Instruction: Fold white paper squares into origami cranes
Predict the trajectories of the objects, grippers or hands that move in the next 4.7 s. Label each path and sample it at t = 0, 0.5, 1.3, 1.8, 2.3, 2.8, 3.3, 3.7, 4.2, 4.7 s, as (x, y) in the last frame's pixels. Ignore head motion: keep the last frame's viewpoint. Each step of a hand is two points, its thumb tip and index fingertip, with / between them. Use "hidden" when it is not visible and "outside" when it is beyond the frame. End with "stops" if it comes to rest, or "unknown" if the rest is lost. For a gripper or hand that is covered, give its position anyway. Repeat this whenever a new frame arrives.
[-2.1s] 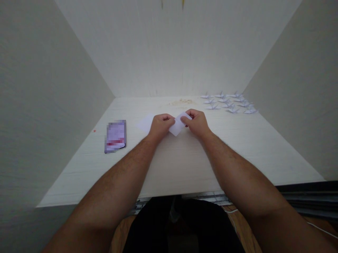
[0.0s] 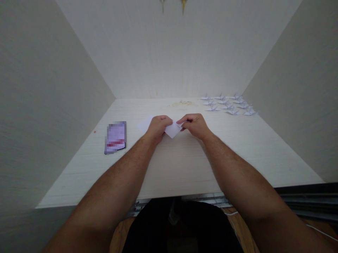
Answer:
left hand: (173, 123)/(171, 124) (177, 123)/(174, 124) (177, 122)/(174, 124) (178, 124)/(175, 125) (178, 124)/(175, 125) (178, 125)/(175, 125) (178, 123)/(174, 124) (176, 122)/(173, 123) (179, 126)/(176, 127) (180, 125)/(177, 126)
right hand: (180, 125)/(177, 123) (181, 123)/(178, 121) (180, 124)/(182, 127) (179, 123)/(182, 126) (181, 123)/(182, 126) (181, 123)/(182, 126) (181, 120)/(184, 123) (181, 120)/(182, 124) stops

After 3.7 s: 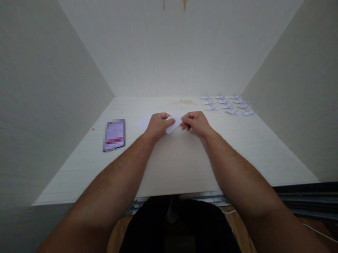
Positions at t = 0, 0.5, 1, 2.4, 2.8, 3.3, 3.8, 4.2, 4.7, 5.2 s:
folded white paper square: (174, 125) (175, 130) (175, 131) (176, 127) (176, 127) (176, 128) (169, 122) (172, 125) (178, 114) (180, 122)
left hand: (176, 121)/(172, 122) (178, 125)/(175, 126) (179, 124)/(176, 125) (177, 120)/(175, 121) (174, 122)/(174, 123) (177, 121)/(176, 122) (169, 117)/(168, 118) (173, 118)/(170, 116) (176, 118)/(172, 119) (177, 123)/(175, 124)
right hand: (181, 119)/(182, 123) (180, 122)/(181, 124) (181, 123)/(181, 125) (180, 118)/(181, 120) (180, 119)/(181, 121) (181, 119)/(181, 121) (189, 115)/(189, 117) (179, 123)/(176, 118) (177, 120)/(181, 122) (179, 120)/(181, 121)

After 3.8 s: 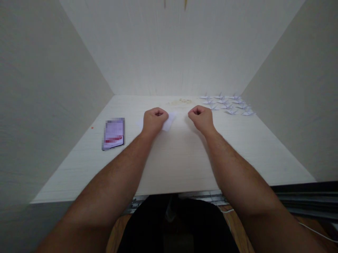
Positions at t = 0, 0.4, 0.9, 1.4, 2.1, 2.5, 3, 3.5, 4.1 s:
folded white paper square: (169, 121) (172, 124) (178, 113) (180, 121) (179, 124) (176, 126) stops
left hand: (168, 116)/(168, 117) (173, 117)/(170, 115) (176, 117)/(172, 119) (176, 122)/(175, 123) (173, 123)/(174, 125) (172, 122)/(173, 123) (174, 121)/(173, 123) stops
right hand: (189, 115)/(189, 117) (179, 122)/(176, 117) (177, 120)/(181, 121) (179, 120)/(181, 120) (179, 121)/(177, 122) (178, 123)/(175, 121) (180, 124)/(176, 121) stops

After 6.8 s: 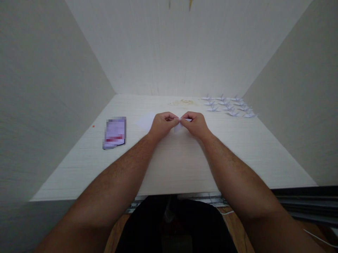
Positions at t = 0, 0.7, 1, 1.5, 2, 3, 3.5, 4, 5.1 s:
folded white paper square: (177, 126) (175, 121) (178, 125) (177, 126) (176, 119) (179, 119) (182, 121) (181, 123) (174, 113)
left hand: (179, 120)/(177, 120) (172, 116)/(170, 117) (177, 120)/(177, 120) (178, 119)/(177, 120) (175, 116)/(175, 114) (180, 117)/(180, 115) (178, 112)/(182, 117) (181, 118)/(180, 121) (170, 111)/(166, 109)
right hand: (181, 120)/(181, 122) (185, 115)/(186, 115) (182, 118)/(184, 121) (181, 118)/(183, 121) (177, 121)/(177, 120) (182, 119)/(178, 118) (181, 121)/(180, 120) (178, 121)/(180, 122) (178, 116)/(184, 110)

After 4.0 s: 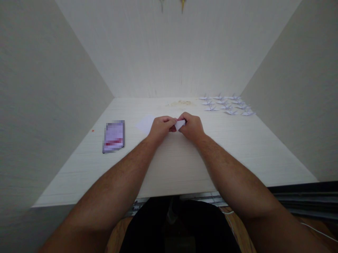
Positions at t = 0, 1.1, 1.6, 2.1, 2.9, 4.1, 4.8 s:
folded white paper square: (180, 124) (172, 115) (174, 115) (173, 117) (172, 119) stops
left hand: (179, 120)/(178, 122) (167, 113)/(164, 111) (176, 119)/(172, 115) (177, 119)/(172, 117) (176, 118)/(173, 117) (176, 120)/(173, 118) (178, 121)/(174, 119)
right hand: (177, 123)/(178, 123) (175, 118)/(182, 111) (178, 116)/(180, 118) (177, 117)/(180, 118) (178, 118)/(180, 121) stops

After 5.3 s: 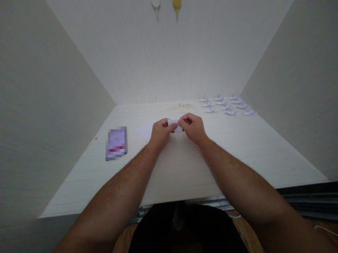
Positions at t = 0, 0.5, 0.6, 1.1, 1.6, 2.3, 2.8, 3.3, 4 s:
left hand: (179, 124)/(176, 126) (175, 121)/(174, 124) (175, 121)/(173, 123) (173, 120)/(172, 124) (177, 121)/(176, 127) (180, 124)/(177, 128) (182, 128)/(180, 130) (183, 129)/(180, 128) (173, 118)/(170, 121)

